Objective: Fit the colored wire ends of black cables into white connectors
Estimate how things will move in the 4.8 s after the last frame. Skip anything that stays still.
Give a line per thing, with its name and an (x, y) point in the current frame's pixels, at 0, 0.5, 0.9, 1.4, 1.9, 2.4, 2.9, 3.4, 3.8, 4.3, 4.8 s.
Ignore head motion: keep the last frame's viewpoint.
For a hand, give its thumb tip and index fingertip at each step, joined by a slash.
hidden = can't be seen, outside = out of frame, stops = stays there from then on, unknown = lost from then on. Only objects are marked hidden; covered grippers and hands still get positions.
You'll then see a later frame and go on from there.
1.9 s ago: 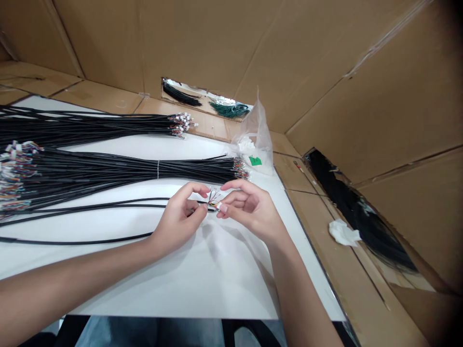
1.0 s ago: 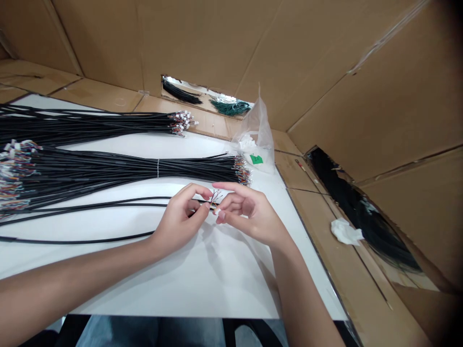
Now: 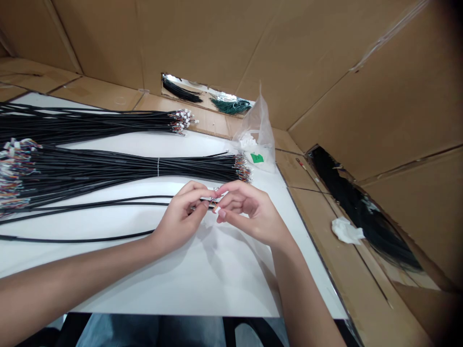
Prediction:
black cable with colored wire ends: (109, 239) (108, 239) (107, 238) (108, 238) (110, 237) (111, 236) (112, 235) (113, 230) (114, 231) (111, 231) (108, 233)
left hand: (208, 201)/(220, 201) (212, 201)/(218, 206) (215, 200)/(213, 209) (217, 202)/(212, 207) (215, 205)/(214, 211) (210, 207)/(214, 214) (209, 208)/(216, 213) (205, 210)/(220, 213) (209, 212)/(219, 214) (211, 210)/(218, 215) (212, 215)/(223, 214)
right hand: (217, 212)/(217, 195) (218, 215)/(214, 206) (217, 214)/(213, 211) (216, 213)/(217, 202) (223, 206)/(224, 199) (222, 211)/(221, 200) (222, 211)/(220, 200) (223, 217)/(222, 202) (221, 216)/(221, 203) (218, 215)/(219, 203) (217, 211)/(219, 199)

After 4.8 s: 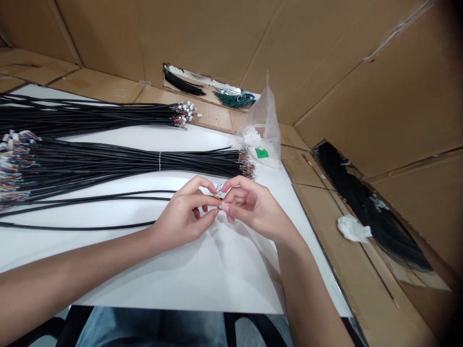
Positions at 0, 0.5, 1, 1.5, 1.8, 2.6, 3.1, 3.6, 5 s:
black cable with colored wire ends: (109, 227) (102, 229) (104, 229) (104, 230) (104, 231) (106, 230) (102, 232) (100, 233) (89, 239)
left hand: (215, 210)/(227, 210) (210, 200)/(221, 198) (211, 205)/(223, 202) (211, 204)/(221, 200) (211, 205)/(222, 199) (211, 214)/(225, 211) (215, 204)/(219, 207) (220, 204)/(214, 198) (211, 199)/(211, 201)
right hand: (220, 206)/(222, 194) (218, 197)/(225, 187) (215, 198)/(223, 197) (218, 199)/(224, 197) (217, 199)/(224, 197) (215, 207)/(225, 201) (217, 204)/(227, 201) (223, 215)/(230, 203) (223, 191)/(222, 200)

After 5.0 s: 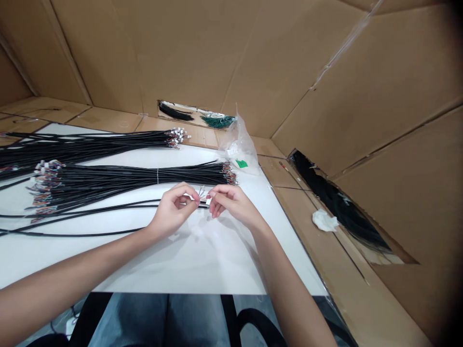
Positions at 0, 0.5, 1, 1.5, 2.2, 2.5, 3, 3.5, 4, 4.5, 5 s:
left hand: (199, 201)/(199, 203) (198, 199)/(207, 196) (202, 201)/(204, 206) (202, 206)/(205, 207) (205, 208)/(204, 211) (205, 207)/(203, 211) (204, 207)/(203, 211) (201, 206)/(205, 207) (199, 207)/(206, 203) (198, 200)/(204, 203) (197, 204)/(202, 204)
right hand: (207, 193)/(208, 201) (203, 202)/(208, 211) (206, 203)/(209, 214) (206, 201)/(210, 212) (208, 202)/(210, 208) (208, 204)/(210, 210) (208, 205)/(209, 210) (202, 203)/(208, 209) (205, 201)/(207, 209) (201, 200)/(205, 207) (199, 201)/(201, 209)

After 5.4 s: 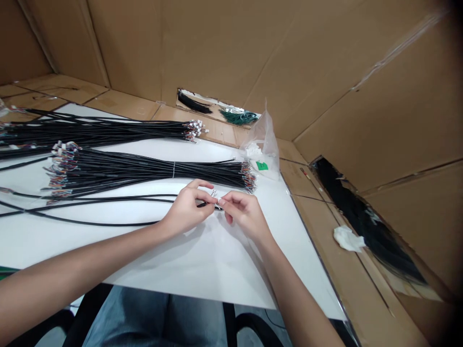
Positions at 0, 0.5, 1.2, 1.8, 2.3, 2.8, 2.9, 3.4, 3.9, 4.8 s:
left hand: (215, 205)/(221, 206) (215, 204)/(222, 204) (223, 205)/(217, 212) (224, 207)/(224, 205) (222, 200)/(220, 202) (221, 205)/(222, 204) (221, 207)/(223, 206) (226, 214)/(222, 214) (221, 206)/(217, 209) (220, 202)/(219, 208)
right hand: (218, 200)/(220, 208) (223, 203)/(217, 197) (225, 203)/(231, 214) (224, 202)/(227, 210) (223, 200)/(222, 210) (225, 198)/(231, 209) (225, 199)/(233, 210) (227, 205)/(234, 213) stops

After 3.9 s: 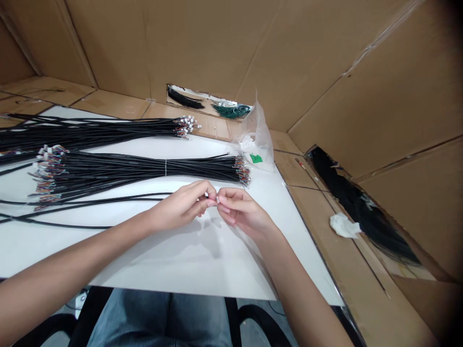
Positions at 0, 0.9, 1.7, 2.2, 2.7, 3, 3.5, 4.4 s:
black cable with colored wire ends: (101, 227) (108, 230) (112, 223) (104, 227) (96, 230) (90, 233) (79, 235) (86, 233)

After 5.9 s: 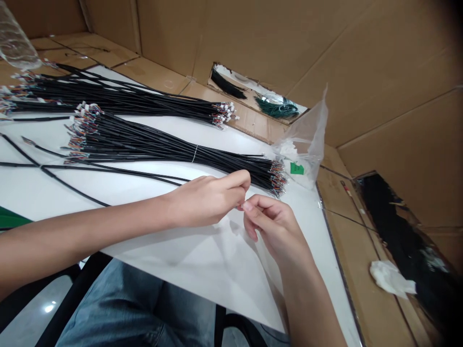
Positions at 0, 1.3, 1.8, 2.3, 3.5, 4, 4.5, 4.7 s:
black cable with colored wire ends: (106, 204) (112, 204) (117, 199) (116, 201) (125, 199) (111, 200) (101, 205) (97, 203)
small white connector: (243, 205) (250, 209) (252, 202) (247, 202) (249, 198) (247, 195) (265, 191) (264, 192)
left hand: (240, 199)/(234, 205) (247, 203)/(239, 211) (246, 199)/(249, 205) (239, 201)/(234, 207) (234, 194)/(238, 187) (237, 195)/(240, 201) (244, 189)/(242, 188) (249, 192)/(240, 207)
right hand: (242, 201)/(243, 215) (248, 205)/(247, 217) (252, 201)/(252, 212) (247, 200)/(249, 215) (251, 196)/(247, 203) (252, 194)/(245, 202) (271, 194)/(257, 196) (270, 195)/(256, 193)

